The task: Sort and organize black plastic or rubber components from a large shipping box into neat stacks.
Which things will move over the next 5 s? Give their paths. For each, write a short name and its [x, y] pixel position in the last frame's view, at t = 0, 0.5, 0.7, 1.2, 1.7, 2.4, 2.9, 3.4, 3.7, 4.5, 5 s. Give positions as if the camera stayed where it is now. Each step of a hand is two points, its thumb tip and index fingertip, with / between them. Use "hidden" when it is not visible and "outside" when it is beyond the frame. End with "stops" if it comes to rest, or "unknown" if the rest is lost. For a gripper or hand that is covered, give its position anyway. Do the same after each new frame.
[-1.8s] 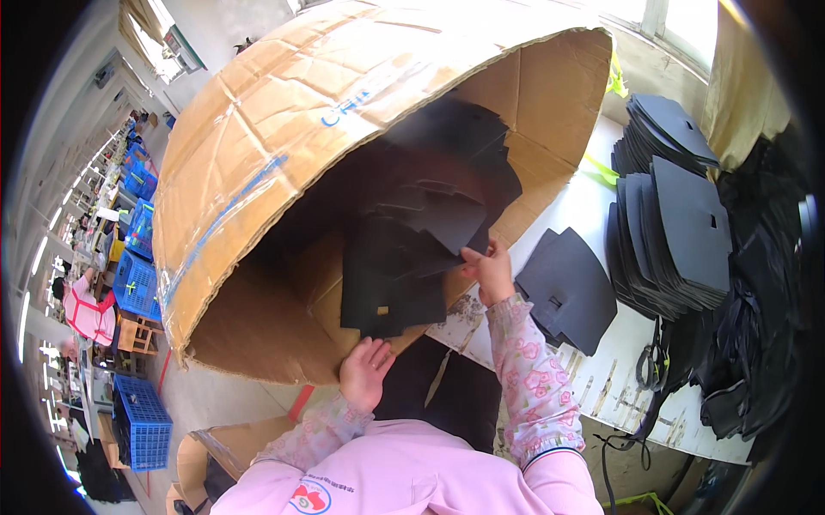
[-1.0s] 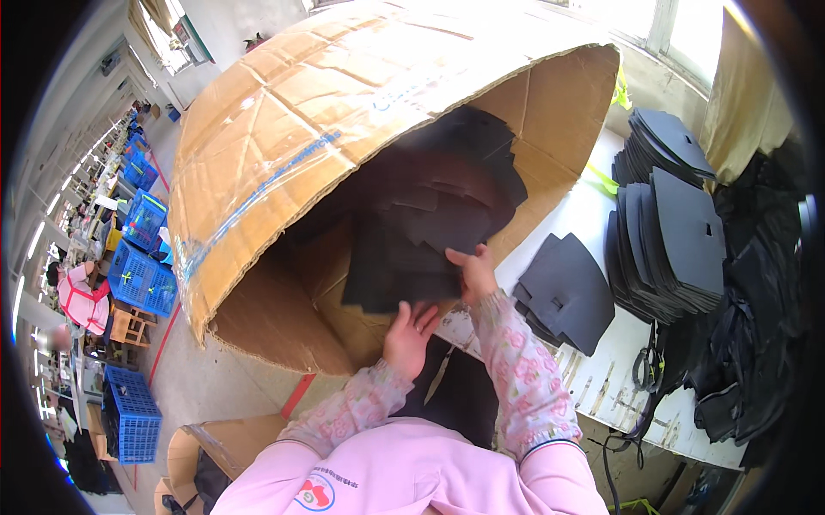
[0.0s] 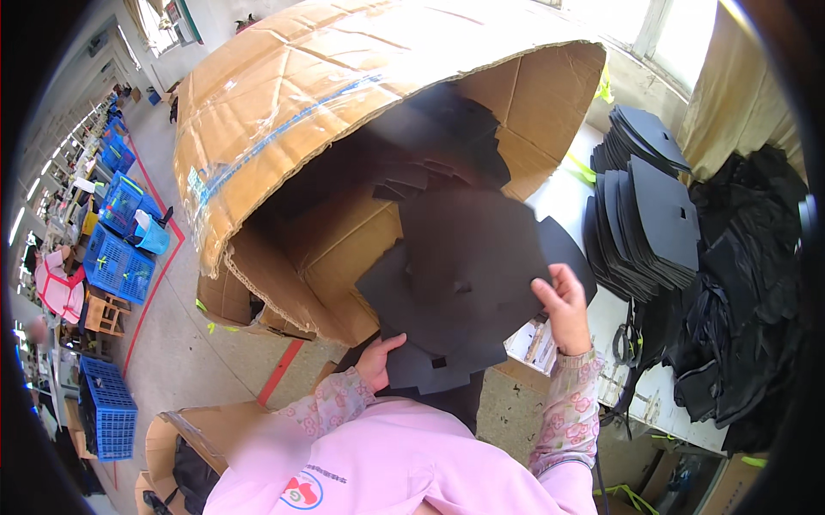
bunch of black plastic panels: [432, 322] [431, 306] [433, 304] [426, 325] [430, 318] [420, 317] [398, 295] [416, 330] [413, 331] [418, 324] [413, 328]
black plastic panel: hidden hidden hidden hidden hidden [503, 313] [503, 340] [589, 233] stops
black plastic panel: hidden hidden hidden hidden hidden [448, 253] [448, 249] [446, 269] [445, 273] [526, 212] [497, 220]
left hand: [406, 337]/[414, 329] [403, 340]/[409, 328] [403, 341]/[409, 327] [401, 340]/[409, 329] [403, 341]/[409, 328] [402, 340]/[408, 331] [392, 340]/[400, 333] [389, 351]/[398, 340] [387, 353]/[396, 341] [391, 354]/[398, 338] [395, 350]/[401, 331]
right hand: [534, 284]/[540, 276] [488, 306]/[505, 286] [479, 302]/[504, 276] [520, 290]/[524, 277] [510, 307]/[518, 302] [577, 311]/[589, 312] [532, 358]/[543, 333] [530, 303]/[541, 295] [506, 279]/[511, 273] [540, 259]/[544, 250] [496, 290]/[490, 283]

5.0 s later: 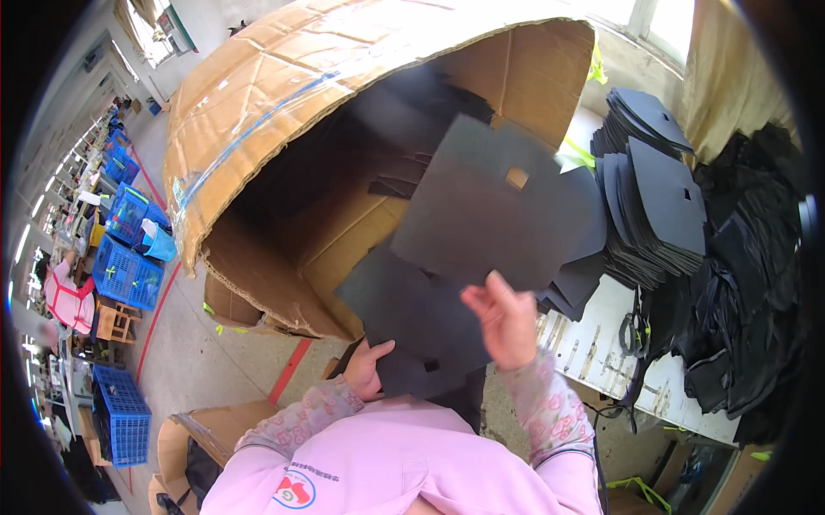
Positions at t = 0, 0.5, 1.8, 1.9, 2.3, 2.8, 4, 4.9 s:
bunch of black plastic panels: [412, 322] [414, 307] [421, 312] [427, 310] [431, 307] [433, 295] [428, 274] [443, 338]
black plastic panel: [490, 209] [412, 289] hidden hidden hidden hidden hidden hidden
black plastic panel: hidden hidden [446, 300] [426, 331] [431, 336] [553, 228] hidden [549, 240]
left hand: [395, 345]/[401, 325] [397, 348]/[395, 327] [380, 335]/[387, 323] [378, 336]/[388, 325] [382, 339]/[397, 330] [400, 329]/[406, 324] [383, 291]/[394, 281] [389, 325]/[406, 323]
right hand: [492, 281]/[486, 273] [458, 308]/[474, 282] [515, 332]/[505, 318] [489, 357]/[475, 340] [482, 337]/[495, 312] [576, 261]/[581, 263] [572, 257]/[570, 250] [492, 364]/[491, 341]

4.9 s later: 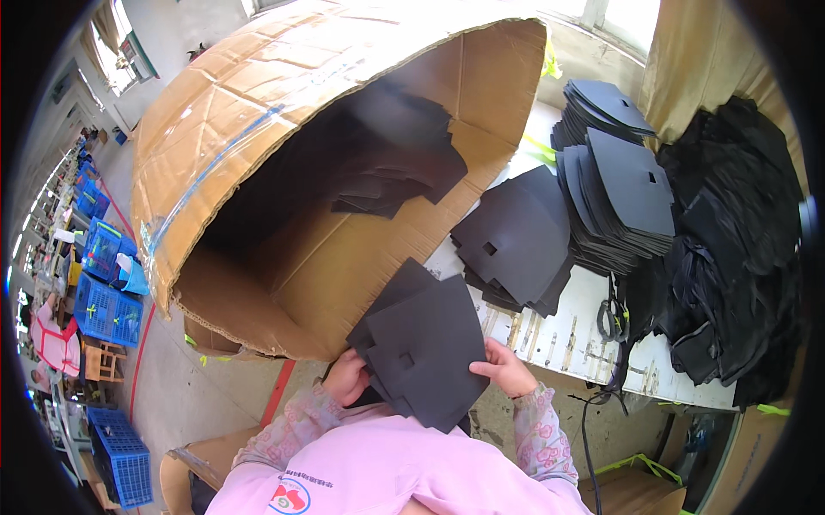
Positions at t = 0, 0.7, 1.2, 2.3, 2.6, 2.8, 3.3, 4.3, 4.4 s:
bunch of black plastic panels: [419, 348] [500, 233] [506, 255] [489, 279] [521, 263] [537, 233] [512, 261] [499, 280] [486, 269]
left hand: [365, 341]/[381, 336] [467, 255]/[465, 268] [462, 272]/[465, 279] [464, 279]/[445, 265] [485, 281]/[462, 253] [485, 286]/[453, 217] [484, 293]/[463, 233] [472, 307]/[462, 268] [467, 292]/[457, 259]
right hand: [471, 367]/[467, 344] [537, 247]/[574, 235] [543, 274]/[558, 256] [523, 268]/[520, 250] [554, 287]/[564, 254] [563, 295]/[580, 251] [545, 294]/[558, 263] [514, 311]/[533, 272] [516, 311]/[543, 263]

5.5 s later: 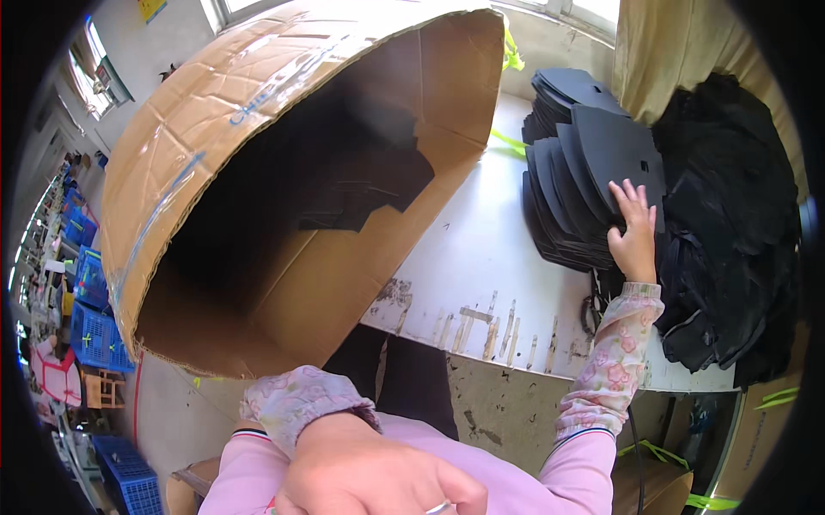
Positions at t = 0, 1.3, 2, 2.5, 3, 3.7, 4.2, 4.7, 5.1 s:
bunch of black plastic panels: [616, 165] [597, 130] stops
bunch of black plastic panels: hidden hidden [365, 190] [365, 178] [388, 187] [391, 280] [374, 290] [376, 291] [362, 288]
black plastic panel: hidden hidden hidden hidden hidden [523, 285] [491, 314] [397, 291] hidden
left hand: outside [316, 496]/outside [257, 214]/[250, 215] [274, 193]/[272, 201] [316, 204]/[323, 205] [359, 319]/[365, 314] [347, 319]/[348, 319] [338, 322]/[346, 320] [351, 321]/[357, 316]
right hand: [624, 226]/[616, 187] [577, 216]/[572, 222] [414, 174]/[408, 184] [403, 172]/[394, 177] [426, 197]/[429, 186] [546, 307]/[553, 295] [549, 327]/[546, 309] [432, 294]/[438, 294] [402, 259]/[370, 215]

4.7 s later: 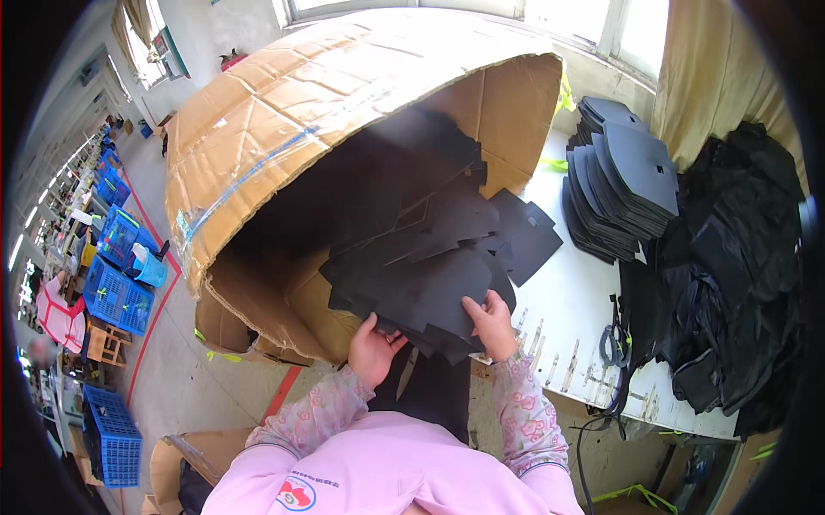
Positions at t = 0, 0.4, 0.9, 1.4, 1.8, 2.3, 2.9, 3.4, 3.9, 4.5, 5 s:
bunch of black plastic panels: [419, 290] [406, 286] [406, 291] [422, 280] [416, 282] [423, 284] [430, 286] [440, 286] [430, 288] [434, 283] [427, 279]
small bunch of black plastic panels: hidden hidden hidden hidden hidden [457, 212] [475, 192] [599, 145] [436, 279] [435, 271] hidden
black plastic panel: hidden hidden hidden hidden hidden hidden [504, 315] [509, 318] [516, 308] [507, 330] [567, 244]
left hand: [379, 314]/[386, 313] [390, 314]/[396, 311] [395, 319]/[399, 313] [398, 314]/[405, 311] [397, 316]/[405, 312] [396, 321]/[403, 314] [397, 321]/[404, 314] [401, 315]/[407, 310] [398, 342]/[407, 322] [402, 315]/[412, 314] [402, 316]/[407, 311]
right hand: [471, 301]/[476, 302] [451, 262]/[429, 216] [402, 227]/[383, 212] [437, 154]/[417, 139] [420, 177]/[409, 154] [456, 201]/[481, 192] [504, 197]/[516, 197] [635, 201]/[645, 190] [477, 309]/[486, 302] [526, 305]/[538, 296] [606, 259]/[605, 244]

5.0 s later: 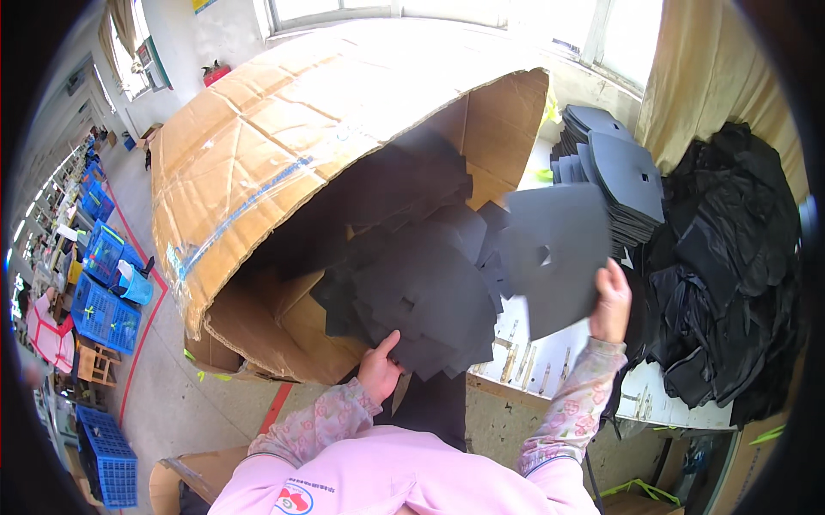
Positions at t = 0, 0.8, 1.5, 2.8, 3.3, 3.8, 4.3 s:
bunch of black plastic panels: [419, 296] [409, 307] [404, 312] [545, 328] [560, 342] [558, 347] [573, 326]
black plastic panel: [557, 257] [413, 310] hidden hidden hidden hidden hidden
left hand: [396, 334]/[400, 328] [382, 341]/[393, 331] [376, 350]/[388, 334] [513, 348]/[508, 275] [528, 346]/[525, 307] [530, 353]/[536, 315] [489, 325]/[485, 299]
right hand: [596, 271]/[595, 256] [430, 248]/[451, 211] [413, 298]/[414, 260] [570, 351]/[577, 298] [622, 331]/[635, 309] [626, 360]/[625, 327] [603, 348]/[609, 341]

